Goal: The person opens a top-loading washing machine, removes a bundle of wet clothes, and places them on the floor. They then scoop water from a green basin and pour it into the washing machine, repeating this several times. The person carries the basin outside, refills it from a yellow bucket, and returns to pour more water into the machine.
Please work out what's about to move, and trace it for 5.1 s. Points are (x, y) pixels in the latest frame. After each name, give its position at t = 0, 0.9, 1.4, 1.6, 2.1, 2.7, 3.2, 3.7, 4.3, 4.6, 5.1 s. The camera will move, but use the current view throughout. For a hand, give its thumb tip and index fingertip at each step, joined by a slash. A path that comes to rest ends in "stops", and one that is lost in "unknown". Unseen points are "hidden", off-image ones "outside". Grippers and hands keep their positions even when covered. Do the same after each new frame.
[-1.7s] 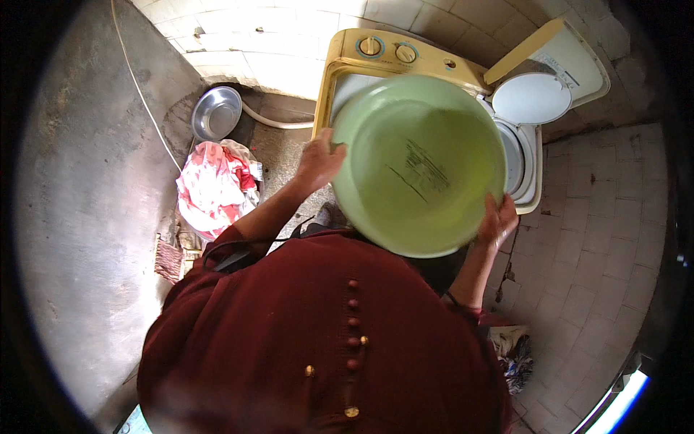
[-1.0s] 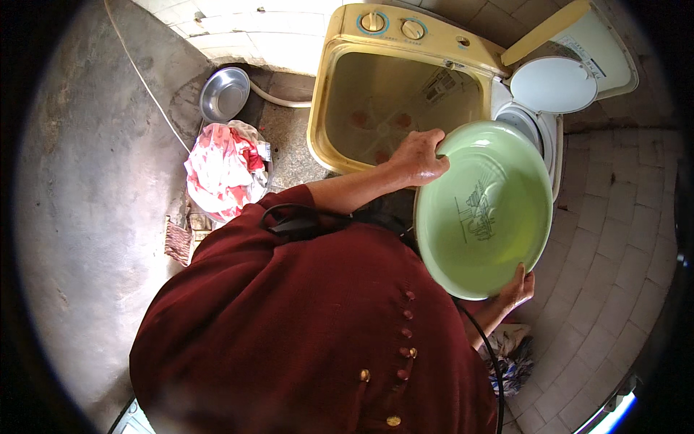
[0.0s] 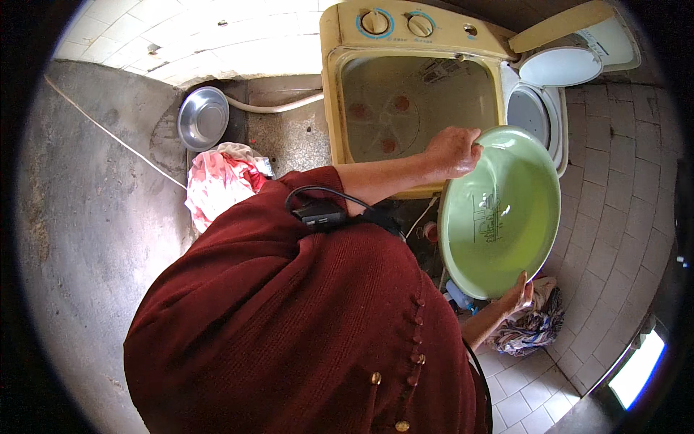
light green plastic basin: (500, 213) (494, 216) (490, 214) (486, 213) (487, 213) (488, 212) (493, 205) (496, 192) (456, 150) (515, 204) (520, 230)
left hand: (479, 150)/(470, 143) (367, 72)/(367, 80) (366, 76)/(360, 86) (366, 76)/(357, 87) (364, 76)/(360, 80) (368, 81)/(362, 83) (452, 165)/(445, 150) (430, 159)/(423, 141) (376, 142)/(366, 130) (451, 186)/(441, 161) (471, 203)/(462, 178)
right hand: (524, 274)/(524, 271) (517, 277)/(519, 274) (520, 275)/(521, 272) (519, 278)/(520, 274) (522, 276)/(522, 272) (522, 276)/(522, 273) (526, 272)/(528, 267) (561, 248)/(563, 238) (546, 174)/(549, 167) (576, 263)/(580, 255) (559, 296)/(564, 285)

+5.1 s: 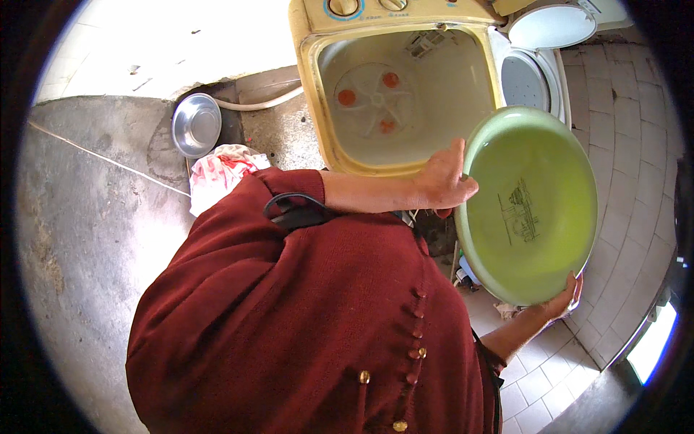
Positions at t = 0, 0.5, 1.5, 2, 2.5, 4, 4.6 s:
light green plastic basin: (526, 206) (515, 141) (347, 28) (450, 102) (366, 56) (438, 241) (342, 295)
left hand: (471, 182)/(459, 155) (450, 109)/(439, 80) (283, 38)/(275, 26) (359, 124)/(364, 76) (280, 89)/(270, 69) (404, 211)/(415, 195) (367, 282)/(367, 276)
right hand: (572, 273)/(576, 261) (558, 208)/(559, 201) (544, 164)/(540, 155) (549, 252)/(545, 235) (543, 225)/(538, 214) (326, 302)/(324, 300) (256, 287)/(254, 280)

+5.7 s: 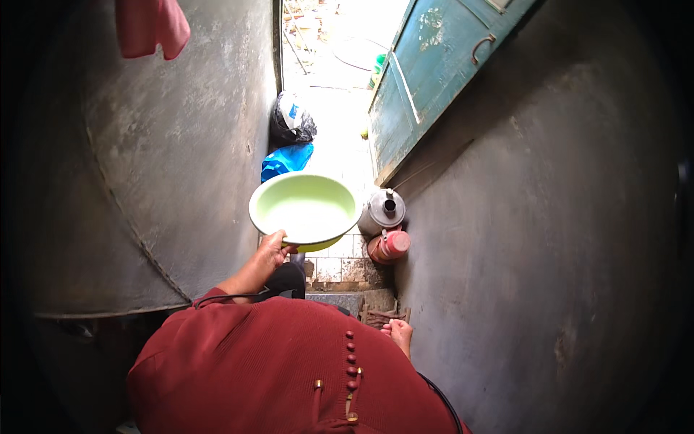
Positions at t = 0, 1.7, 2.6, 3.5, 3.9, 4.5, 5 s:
light green plastic basin: (305, 209) (333, 39) (342, 20) (351, 21) (358, 19) (376, 27) (376, 38)
left hand: (286, 234)/(289, 234) (326, 43)/(327, 46) (335, 22)/(333, 25) (341, 21)/(341, 23) (349, 18)/(348, 20) (367, 23)/(366, 25) (369, 32)/(367, 33)
right hand: (391, 319)/(390, 321) (385, 92)/(387, 98) (378, 67)/(378, 71) (370, 67)/(369, 68) (384, 43)/(384, 46) (406, 49)/(402, 51) (413, 64)/(410, 69)

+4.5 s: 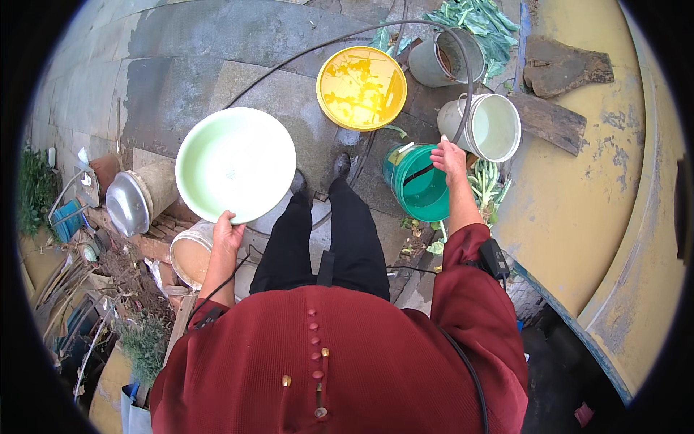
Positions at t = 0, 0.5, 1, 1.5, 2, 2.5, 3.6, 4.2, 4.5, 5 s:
light green plastic basin: (235, 166) (259, 149) (269, 138) (270, 122) (273, 114) (278, 114) (273, 111) (278, 110) stops
yellow plastic bucket: (361, 89) (362, 95) (364, 95) (356, 95) (343, 93) (343, 94) (326, 93) (336, 95) (358, 102) (363, 100)
left hand: (233, 212)/(233, 206) (256, 190)/(254, 187) (267, 176)/(265, 173) (270, 159)/(269, 157) (274, 149)/(274, 148) (277, 148)/(278, 147) (273, 145)/(273, 144) (279, 142)/(278, 141) stops
right hand: (443, 136)/(437, 146) (407, 78)/(408, 88) (412, 73)/(404, 81) (408, 75)/(401, 82) (400, 73)/(394, 79) (401, 75)/(394, 79) (386, 76)/(385, 81) (397, 81)/(395, 84) (418, 93)/(414, 95) (427, 140)/(424, 148)

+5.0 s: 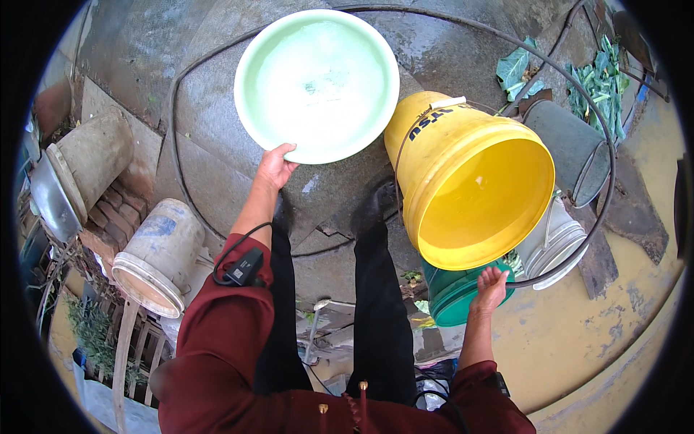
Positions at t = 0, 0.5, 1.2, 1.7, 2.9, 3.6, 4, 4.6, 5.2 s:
light green plastic basin: (317, 87) (291, 117) (200, 253) (390, 424) (413, 422) (440, 418) (462, 419) (465, 423) (482, 420)
left hand: (295, 144)/(293, 136) (252, 175)/(252, 158) (178, 337)/(169, 301) outside/(249, 419) (408, 429)/(409, 419) (448, 421)/(447, 413) (473, 417)/(471, 411) (502, 414)/(497, 409) (501, 413)/(500, 410)
right hand: (507, 269)/(494, 263) (339, 211)/(343, 204) (283, 340)/(277, 305) (368, 429)/(377, 407) (379, 427)/(385, 419) (417, 425)/(417, 420) (443, 425)/(444, 421) (451, 431)/(450, 428) (470, 427)/(470, 424)

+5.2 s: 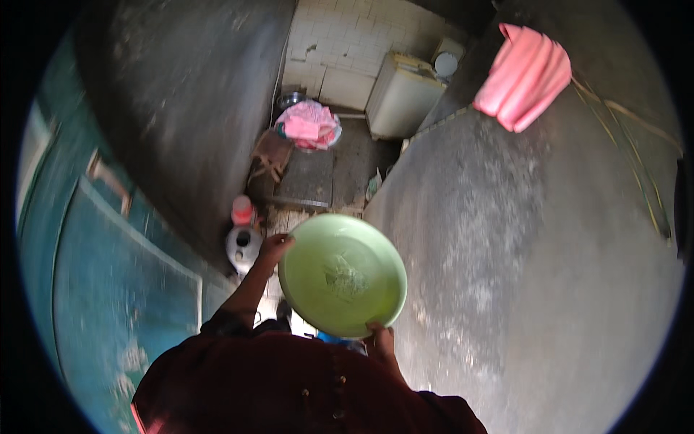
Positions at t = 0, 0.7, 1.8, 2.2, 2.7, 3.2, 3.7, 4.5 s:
light green plastic basin: (343, 276) (352, 132) (406, 78) (427, 82) (432, 74) (422, 72) (440, 81) (407, 58)
left hand: (291, 238)/(293, 238) (312, 118)/(311, 116) (384, 66)/(383, 68) (408, 72)/(407, 76) (415, 72)/(413, 75) (402, 68)/(400, 71) (423, 75)/(420, 78) (393, 44)/(393, 44)
right hand: (370, 323)/(367, 316) (378, 158)/(378, 161) (426, 91)/(429, 92) (445, 91)/(448, 91) (451, 75)/(452, 76) (444, 75)/(445, 77) (461, 85)/(464, 87) (421, 74)/(421, 75)

